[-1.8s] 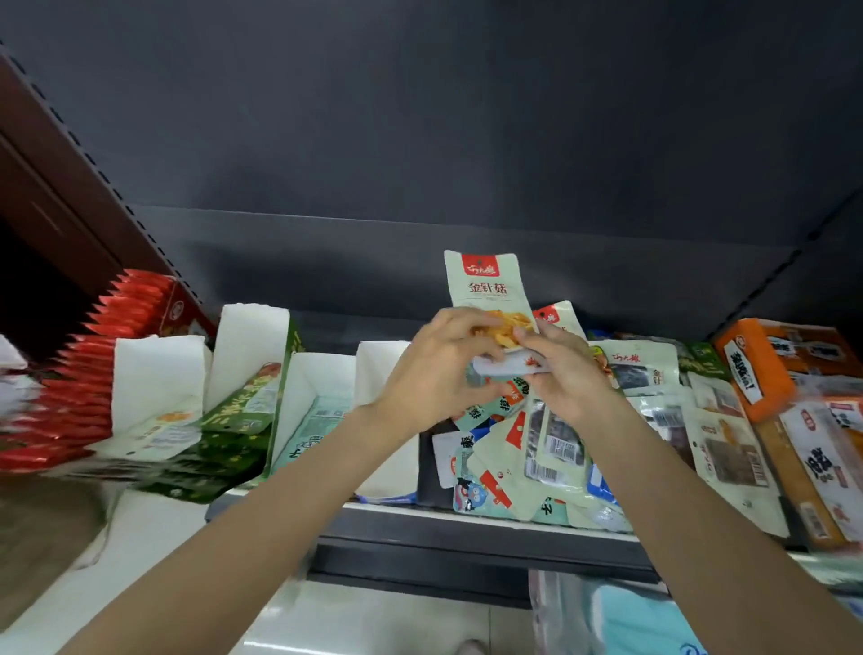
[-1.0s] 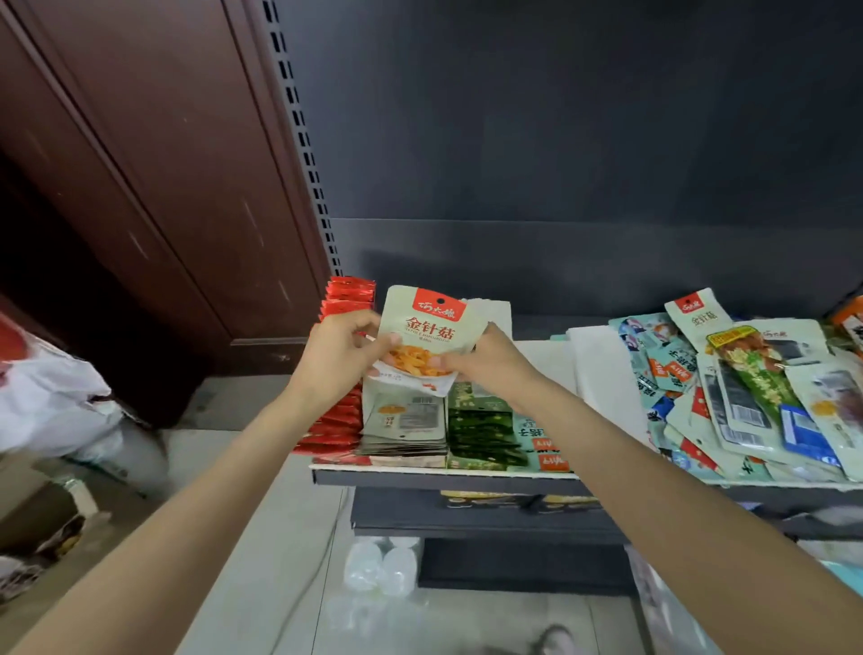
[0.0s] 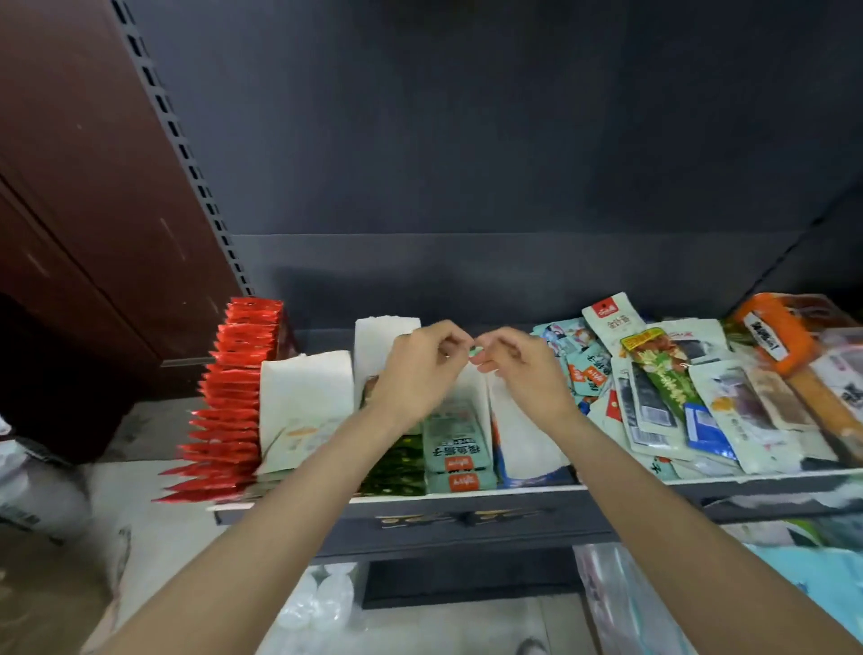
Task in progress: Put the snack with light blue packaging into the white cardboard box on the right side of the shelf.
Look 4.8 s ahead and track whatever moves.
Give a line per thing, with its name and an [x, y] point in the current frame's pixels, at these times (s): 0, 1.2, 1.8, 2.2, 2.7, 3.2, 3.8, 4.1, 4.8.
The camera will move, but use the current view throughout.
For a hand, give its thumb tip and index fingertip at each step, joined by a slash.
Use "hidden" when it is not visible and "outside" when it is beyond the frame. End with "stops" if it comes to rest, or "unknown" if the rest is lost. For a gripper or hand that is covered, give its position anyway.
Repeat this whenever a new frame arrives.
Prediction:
pale green enoki mushroom snack packet: [618, 325] [593, 295] [310, 377] [305, 440] [309, 451] stops
dark green snack packet with yellow top: [665, 369] [665, 369] [665, 369] [665, 369] [665, 369] [665, 369] [665, 369] [620, 372] [615, 344]
left hand: [461, 347]/[474, 347] [576, 294]/[576, 300] [263, 390]/[261, 381] [247, 443]/[266, 428] [255, 460]/[282, 443] [309, 427]/[326, 419] [636, 395]/[618, 366] [623, 402]/[604, 382] [589, 330]/[596, 337]
right hand: [489, 344]/[473, 347] [639, 312]/[635, 274] [344, 387]/[352, 392] [326, 435]/[317, 424] [325, 449]/[314, 435] [377, 418]/[363, 407] [656, 393]/[676, 363] [645, 400]/[645, 359] [651, 378]/[688, 347]

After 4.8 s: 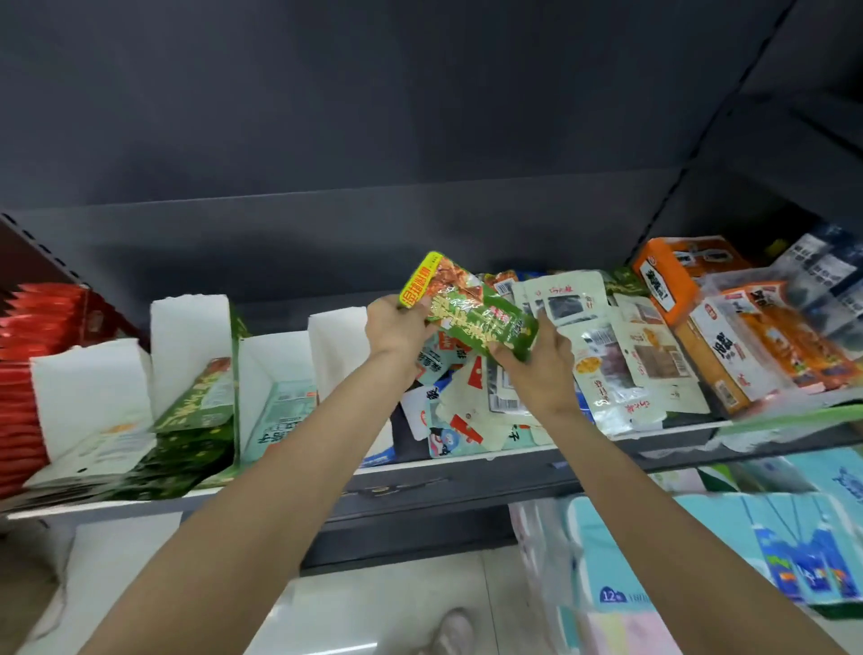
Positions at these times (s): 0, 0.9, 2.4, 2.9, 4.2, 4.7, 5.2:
dark green snack packet with yellow top: [469, 308] [170, 407] [199, 399] stops
pale green enoki mushroom snack packet: [508, 382] [508, 382] [491, 347] [411, 315] hidden [78, 443] [78, 443]
pale green enoki mushroom snack packet: hidden hidden hidden hidden [488, 392] [488, 392] [481, 365]
left hand: [425, 296]/[430, 303] [106, 411]/[142, 394] [478, 334]/[471, 337] [372, 305]/[341, 273] [83, 398]/[108, 393] [456, 354]/[466, 357] [462, 364]/[455, 372]
right hand: [493, 344]/[540, 307] [167, 415]/[120, 383] [513, 342]/[521, 327] [430, 282]/[416, 278] [139, 372]/[129, 366] [489, 375]/[509, 333] [509, 383]/[518, 335]

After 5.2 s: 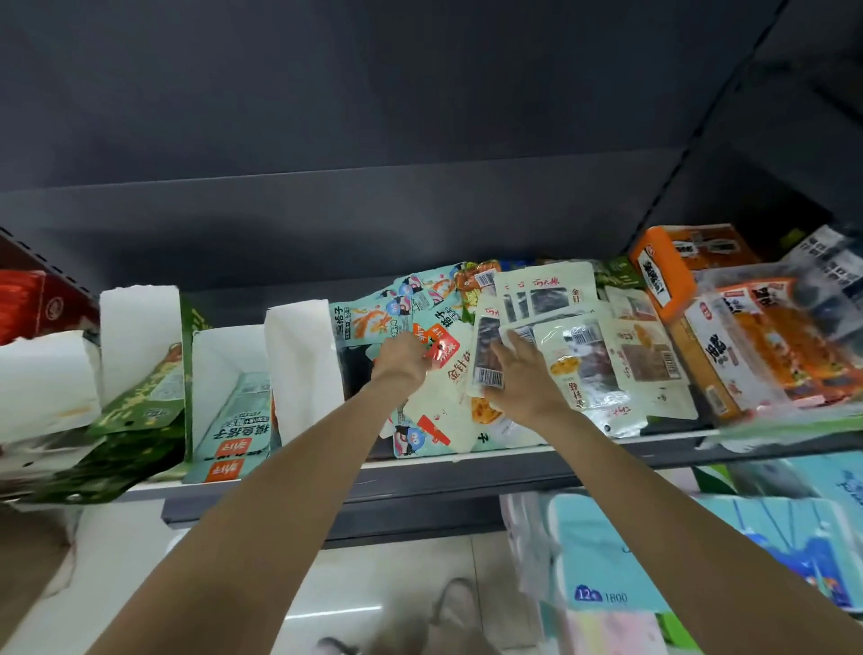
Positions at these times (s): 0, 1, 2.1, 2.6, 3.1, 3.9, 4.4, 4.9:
pale green enoki mushroom snack packet: [453, 362] outside [33, 438] [38, 434] [38, 434] hidden hidden hidden
pale green enoki mushroom snack packet: hidden [441, 386] [441, 386] [441, 386] [448, 370] [12, 325] outside outside
left hand: [433, 359]/[424, 368] outside outside/[16, 407] [386, 364]/[401, 370] [422, 339]/[410, 348] outside outside outside/[10, 394]
right hand: [480, 382]/[494, 330] [44, 344]/[31, 357] [96, 403]/[69, 386] [451, 388]/[461, 343] [484, 386]/[478, 328] [75, 345]/[89, 311] outside/[16, 397] [56, 415]/[46, 396]

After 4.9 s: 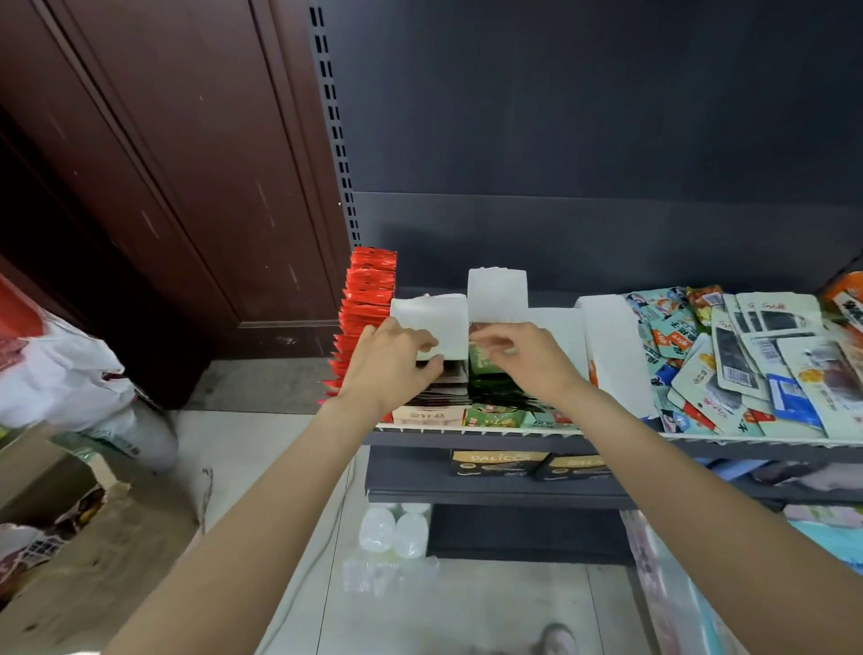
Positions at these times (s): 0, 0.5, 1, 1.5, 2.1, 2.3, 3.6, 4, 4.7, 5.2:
pale green enoki mushroom snack packet: [708, 385] [708, 385] [700, 386] [732, 307] [498, 288] [438, 310] [449, 363] hidden hidden hidden
pale green enoki mushroom snack packet: hidden hidden [713, 392] [713, 392] [713, 392] [713, 392] [713, 392] [714, 377] [650, 272] [429, 315]
left hand: [441, 346]/[437, 332] [704, 342]/[706, 338] [682, 370]/[674, 377] [706, 277]/[716, 292] [464, 270]/[470, 268] [408, 287]/[412, 293] [712, 356]/[706, 363] [700, 378]/[678, 370] [641, 267]/[624, 244] [408, 296]/[397, 294]
right hand: [489, 347]/[470, 335] [719, 370]/[707, 341] [758, 388]/[741, 350] [760, 314]/[742, 287] [520, 290]/[515, 300] [464, 311]/[461, 317] [743, 392]/[734, 358] [756, 398]/[745, 350] [674, 269]/[694, 278] [465, 315]/[469, 327]

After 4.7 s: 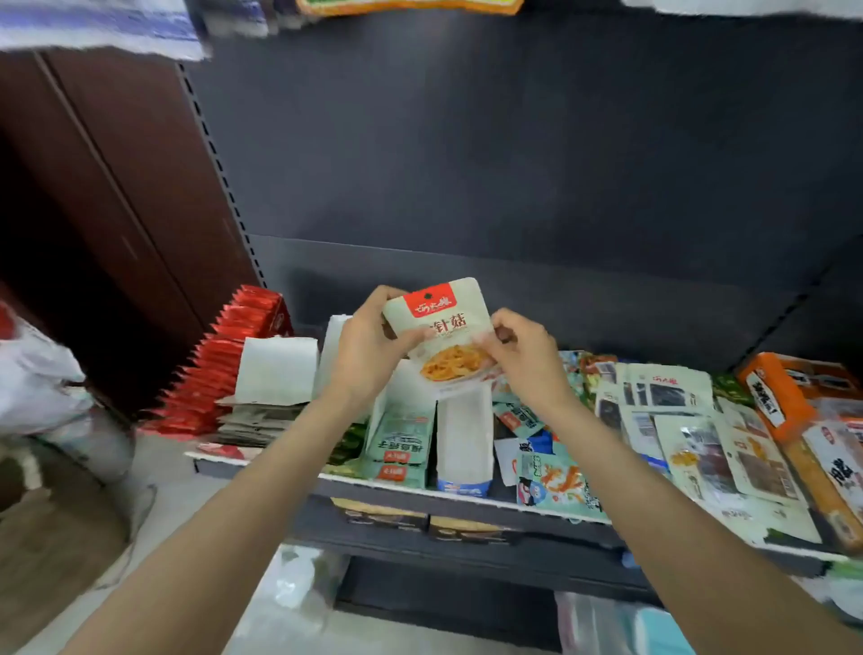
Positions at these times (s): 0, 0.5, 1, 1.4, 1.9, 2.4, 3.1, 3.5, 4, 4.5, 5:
pale green enoki mushroom snack packet: [445, 335] [239, 356] [268, 410] [263, 405] [263, 405] hidden hidden hidden hidden hidden hidden
pale green enoki mushroom snack packet: [610, 412] [610, 412] [610, 412] [610, 412] [610, 412] [618, 399] [369, 343] [237, 377] [242, 404] [242, 396] hidden
left hand: [434, 328]/[416, 306] [213, 336]/[198, 334] [252, 382]/[260, 383] [397, 373]/[408, 378] [595, 423]/[580, 420] [612, 397]/[600, 395] [336, 340]/[328, 328] [212, 370]/[202, 349] [217, 391]/[230, 394] [356, 373]/[371, 367] [600, 445]/[587, 398]
right hand: [477, 333]/[484, 345] [278, 359]/[265, 371] [296, 393]/[283, 386] [459, 390]/[441, 376] [621, 448]/[638, 410] [636, 404]/[636, 398] [383, 356]/[379, 342] [264, 388]/[275, 374] [288, 407]/[282, 386] [413, 386]/[396, 373] [652, 456]/[685, 416]

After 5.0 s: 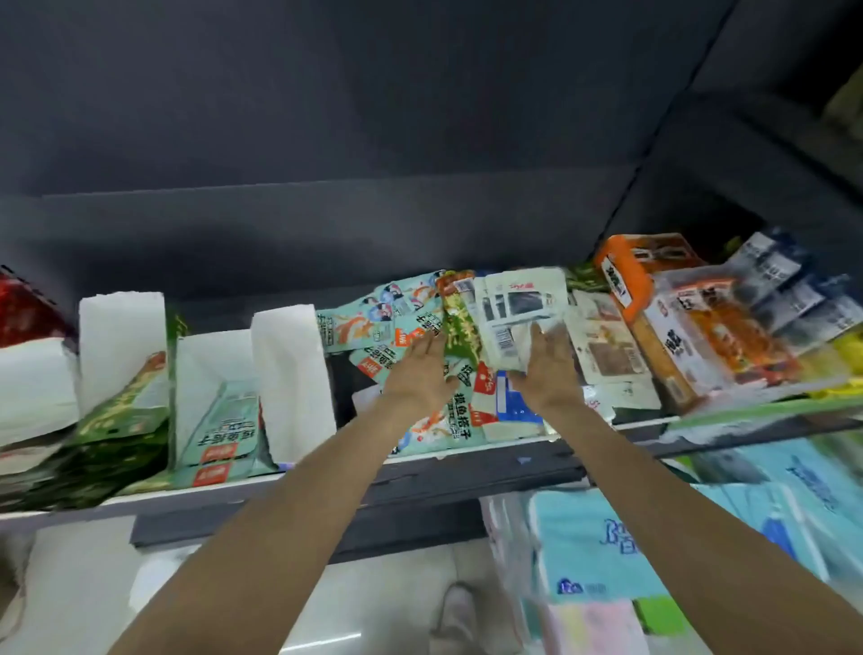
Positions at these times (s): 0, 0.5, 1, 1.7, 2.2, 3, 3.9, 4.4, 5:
pale green enoki mushroom snack packet: [556, 354] [485, 349] [332, 291] outside outside hidden hidden hidden hidden
pale green enoki mushroom snack packet: hidden hidden [532, 343] [532, 343] [532, 343] [532, 343] [390, 278] outside outside
left hand: [456, 375]/[440, 327] [473, 345]/[453, 308] [256, 291]/[246, 316] outside outside [431, 374]/[425, 332] [365, 295]/[366, 305] outside outside
right hand: [510, 372]/[538, 322] [493, 314]/[480, 304] [356, 298]/[359, 282] outside outside [486, 366]/[526, 323] [409, 286]/[436, 251] [76, 378]/[68, 376] outside

